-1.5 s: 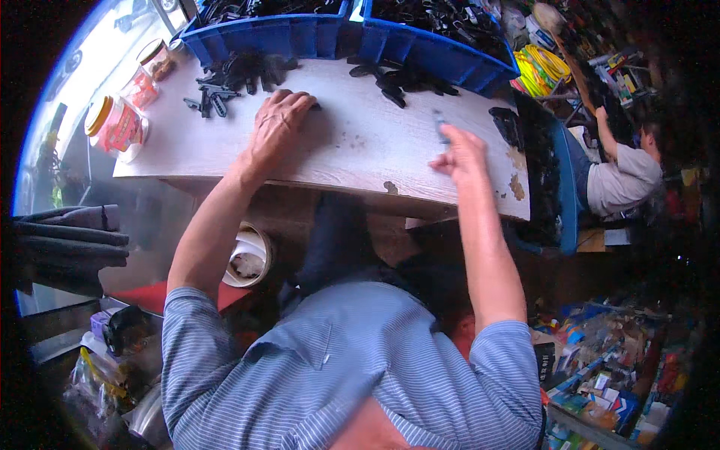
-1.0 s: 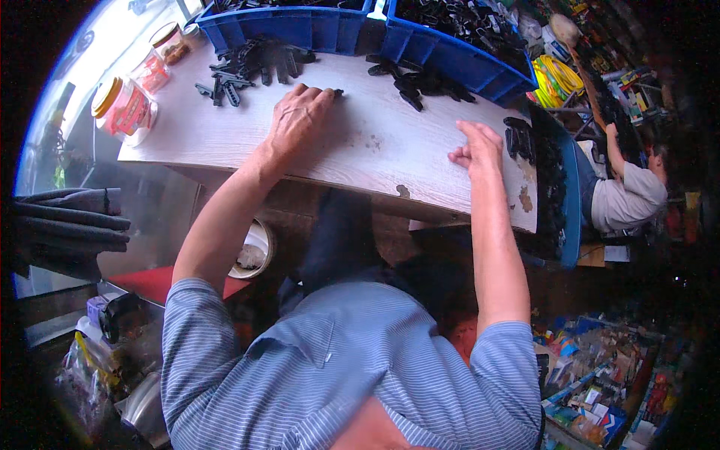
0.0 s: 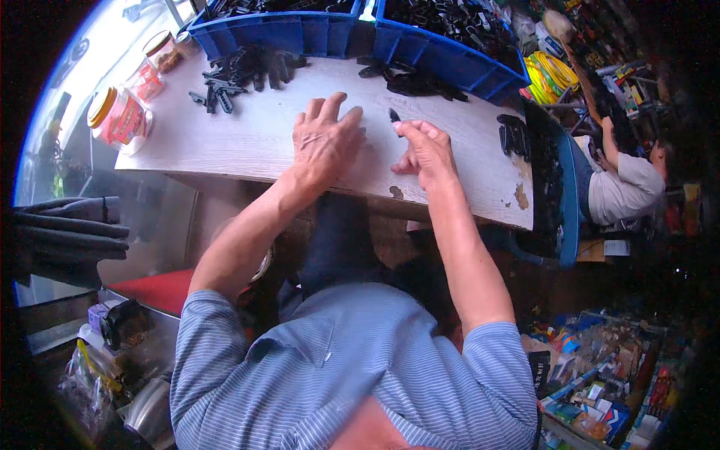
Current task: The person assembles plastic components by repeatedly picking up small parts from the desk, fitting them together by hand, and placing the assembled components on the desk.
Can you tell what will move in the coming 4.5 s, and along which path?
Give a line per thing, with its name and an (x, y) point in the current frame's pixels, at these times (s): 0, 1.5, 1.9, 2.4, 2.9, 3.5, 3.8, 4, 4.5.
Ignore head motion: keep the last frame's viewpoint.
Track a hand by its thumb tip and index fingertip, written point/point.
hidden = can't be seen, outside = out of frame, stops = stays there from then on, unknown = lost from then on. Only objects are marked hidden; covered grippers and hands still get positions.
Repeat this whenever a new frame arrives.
black plastic clip half: hidden (354, 115) (369, 128) (370, 131) (352, 123) (492, 132) hidden hidden hidden
black plastic clip half: (394, 116) (367, 130) (374, 131) (372, 132) (351, 128) (490, 136) hidden hidden hidden
black plastic clip half: hidden hidden hidden hidden hidden (259, 104) (299, 117) (306, 113) (367, 132)
left hand: (359, 127)/(358, 108) (351, 126)/(352, 110) (356, 141)/(365, 126) (357, 141)/(360, 134) (290, 109)/(286, 84) (251, 126)/(254, 100) (281, 131)/(291, 105) (296, 128)/(302, 108) (358, 139)/(363, 123)
right hand: (396, 124)/(399, 127) (384, 118)/(386, 130) (375, 124)/(383, 134) (372, 124)/(381, 133) (365, 136)/(373, 129) (492, 129)/(494, 134) (464, 116)/(470, 117) (448, 109)/(459, 103) (440, 103)/(451, 102)

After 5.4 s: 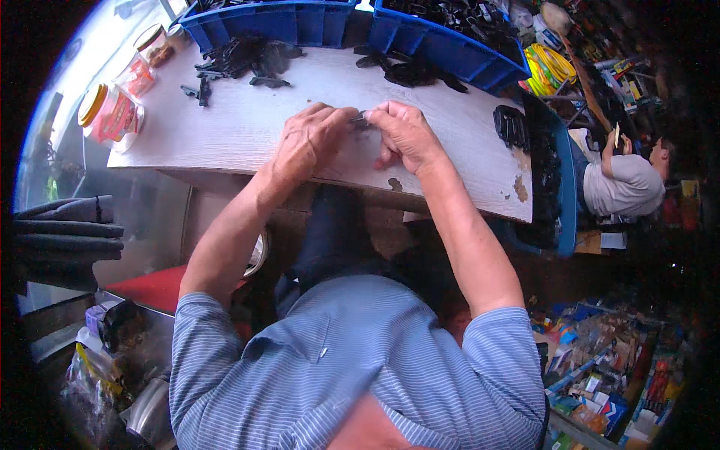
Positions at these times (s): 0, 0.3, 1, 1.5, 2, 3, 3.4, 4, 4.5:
black plastic clip half: (356, 119) (353, 129) (354, 120) (491, 124) hidden hidden hidden hidden hidden
black plastic clip half: (363, 123) (357, 133) (352, 125) (490, 128) hidden hidden hidden hidden hidden
black plastic clip half: (270, 82) (270, 82) (270, 82) (293, 92) (330, 102) (363, 119) (358, 116) (352, 111) (374, 116)
black plastic clip half: (454, 83) (454, 83) (454, 83) (454, 83) (458, 84) (373, 107) (350, 99) (354, 120) (373, 119)
left hand: (348, 129)/(355, 114) (341, 140)/(353, 122) (318, 107)/(325, 83) (289, 104)/(291, 79) (332, 122)/(335, 107) (361, 109)/(352, 96) (346, 107)/(350, 107) (342, 125)/(349, 110) (359, 129)/(369, 112)
right hand: (366, 113)/(370, 123) (355, 119)/(364, 128) (366, 131)/(372, 126) (490, 124)/(491, 127) (456, 94)/(468, 88) (386, 115)/(380, 118) (363, 107)/(361, 111) (365, 109)/(372, 117) (378, 107)/(384, 117)

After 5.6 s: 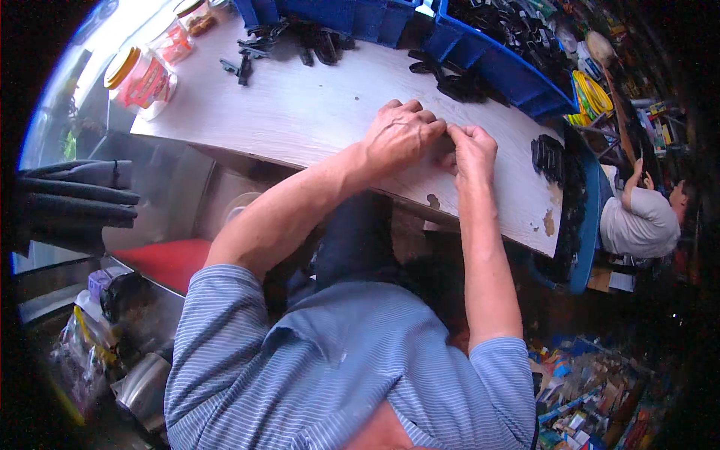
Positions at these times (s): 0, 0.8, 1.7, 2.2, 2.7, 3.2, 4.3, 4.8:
black plastic clip half: hidden (240, 58) (372, 112) (385, 109) (388, 127) (414, 132) (415, 122) (414, 133)
black plastic clip half: hidden hidden (498, 98) (503, 104) (494, 114) (495, 139) (418, 134) (416, 137)
left hand: (427, 140)/(437, 128) (256, 70)/(252, 54) (355, 126)/(367, 110) (379, 133)/(393, 117) (380, 132)/(390, 117) (398, 136)/(398, 124) (404, 128)/(404, 118) (397, 146)/(412, 129)
right hand: (449, 124)/(453, 131) (438, 127)/(446, 131) (520, 136)/(527, 134) (495, 106)/(508, 101) (499, 123)/(501, 130) (501, 146)/(500, 155) (431, 127)/(431, 140) (419, 134)/(426, 142)

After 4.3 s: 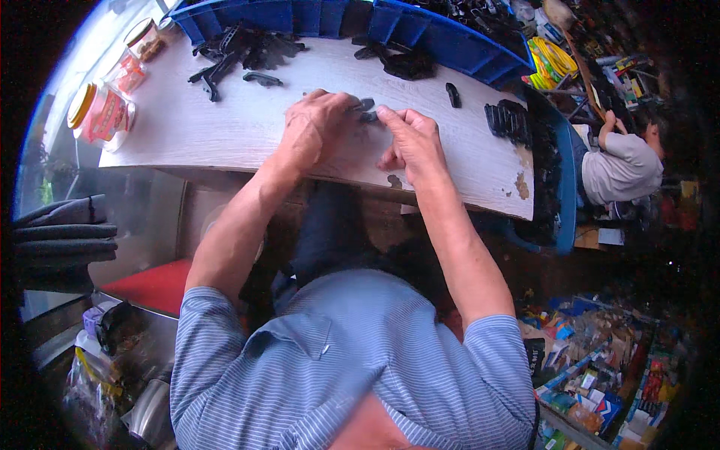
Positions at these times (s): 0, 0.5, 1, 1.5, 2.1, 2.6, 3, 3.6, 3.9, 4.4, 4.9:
black plastic clip half: (362, 106) (364, 118) (365, 107) (476, 119) (482, 125) (488, 132) stops
black plastic clip half: (368, 117) (367, 121) (359, 111) (471, 120) (478, 127) (485, 134) stops
black plastic clip half: (262, 79) (262, 79) (273, 79) (352, 90) (396, 128) (376, 124) (377, 122) (379, 119) (382, 123) (363, 112) (373, 113)
black plastic clip half: (453, 94) (453, 94) (453, 94) (453, 94) (453, 94) (431, 95) (382, 103) (385, 125) (385, 127) (359, 116) (370, 117)
black plastic clip half: hidden hidden hidden hidden hidden hidden hidden hidden hidden (208, 79) (316, 93)
left hand: (353, 115)/(352, 104) (350, 133)/(363, 114) (275, 94)/(275, 70) (340, 121)/(351, 106) (370, 145)/(392, 124) (355, 107)/(349, 89) (384, 109)/(383, 110) (364, 130)/(373, 120) (367, 136)/(377, 126) (214, 103)/(215, 79) (309, 115)/(317, 91)
right hand: (380, 108)/(383, 121) (371, 117)/(379, 124) (371, 124)/(377, 124) (471, 127)/(472, 132) (464, 109)/(472, 112) (427, 108)/(431, 110) (387, 122)/(388, 120) (389, 117)/(395, 128) (390, 121)/(399, 128) (372, 128)/(384, 119) (374, 126)/(388, 123)

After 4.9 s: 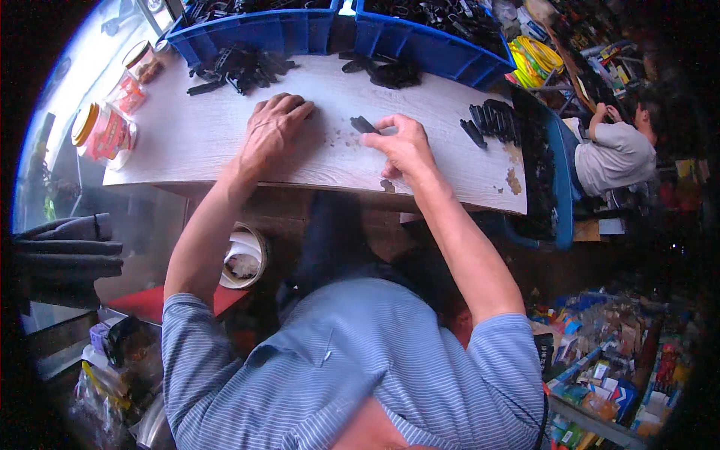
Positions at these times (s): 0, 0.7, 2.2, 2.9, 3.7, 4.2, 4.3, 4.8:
black plastic clip half: (364, 124) hidden (460, 120) (460, 120) hidden hidden hidden hidden
black plastic clip half: (361, 127) hidden (457, 122) (457, 122) hidden hidden hidden hidden
black plastic clip half: (309, 108) (375, 133) (365, 131) hidden hidden hidden hidden hidden
black plastic clip half: hidden hidden hidden (238, 93) (238, 93) (238, 93) (238, 93) (265, 103)
left hand: (304, 130)/(311, 105) (361, 144)/(370, 129) (349, 148)/(359, 134) (432, 163)/(421, 108) (539, 149)/(532, 115) (407, 114)/(414, 91) (315, 89)/(315, 66) (263, 121)/(262, 111)
right hand: (366, 135)/(379, 132) (414, 102)/(425, 94) (368, 136)/(371, 132) (467, 139)/(468, 141) (487, 161)/(488, 160) (494, 164)/(492, 161) (495, 162)/(492, 159) (495, 156)/(492, 156)

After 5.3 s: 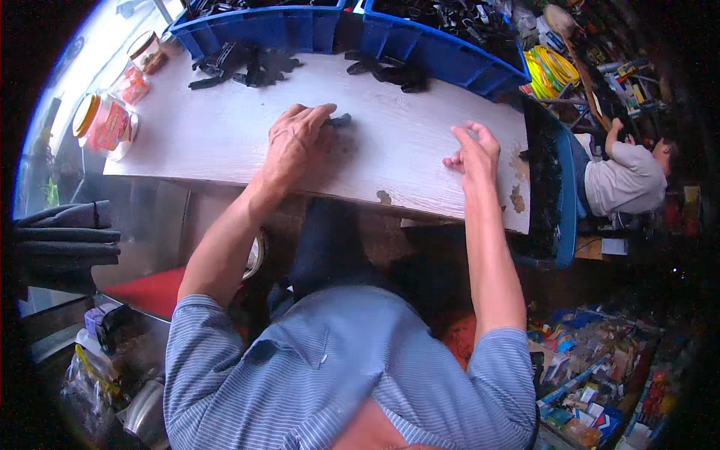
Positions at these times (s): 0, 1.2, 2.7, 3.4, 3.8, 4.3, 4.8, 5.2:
black plastic clip half: (339, 120) (349, 130) (342, 129) (349, 126) (347, 121) (489, 126) (498, 129) (498, 129)
black plastic clip half: hidden (416, 111) (346, 134) (350, 129) (342, 124) (485, 128) (497, 133) (497, 133)
black plastic clip half: hidden hidden hidden hidden hidden (272, 86) (287, 84) (294, 98)
left hand: (327, 133)/(334, 107) (336, 137)/(342, 127) (334, 143)/(341, 126) (335, 144)/(342, 116) (253, 81)/(252, 67) (263, 102)/(268, 85) (274, 110)/(280, 92) (270, 104)/(278, 91)
right hand: (454, 127)/(463, 124) (415, 119)/(428, 110) (349, 119)/(355, 125) (350, 134)/(353, 124) (356, 132)/(363, 129) (486, 126)/(486, 132) (427, 89)/(434, 94) (403, 76)/(411, 81)

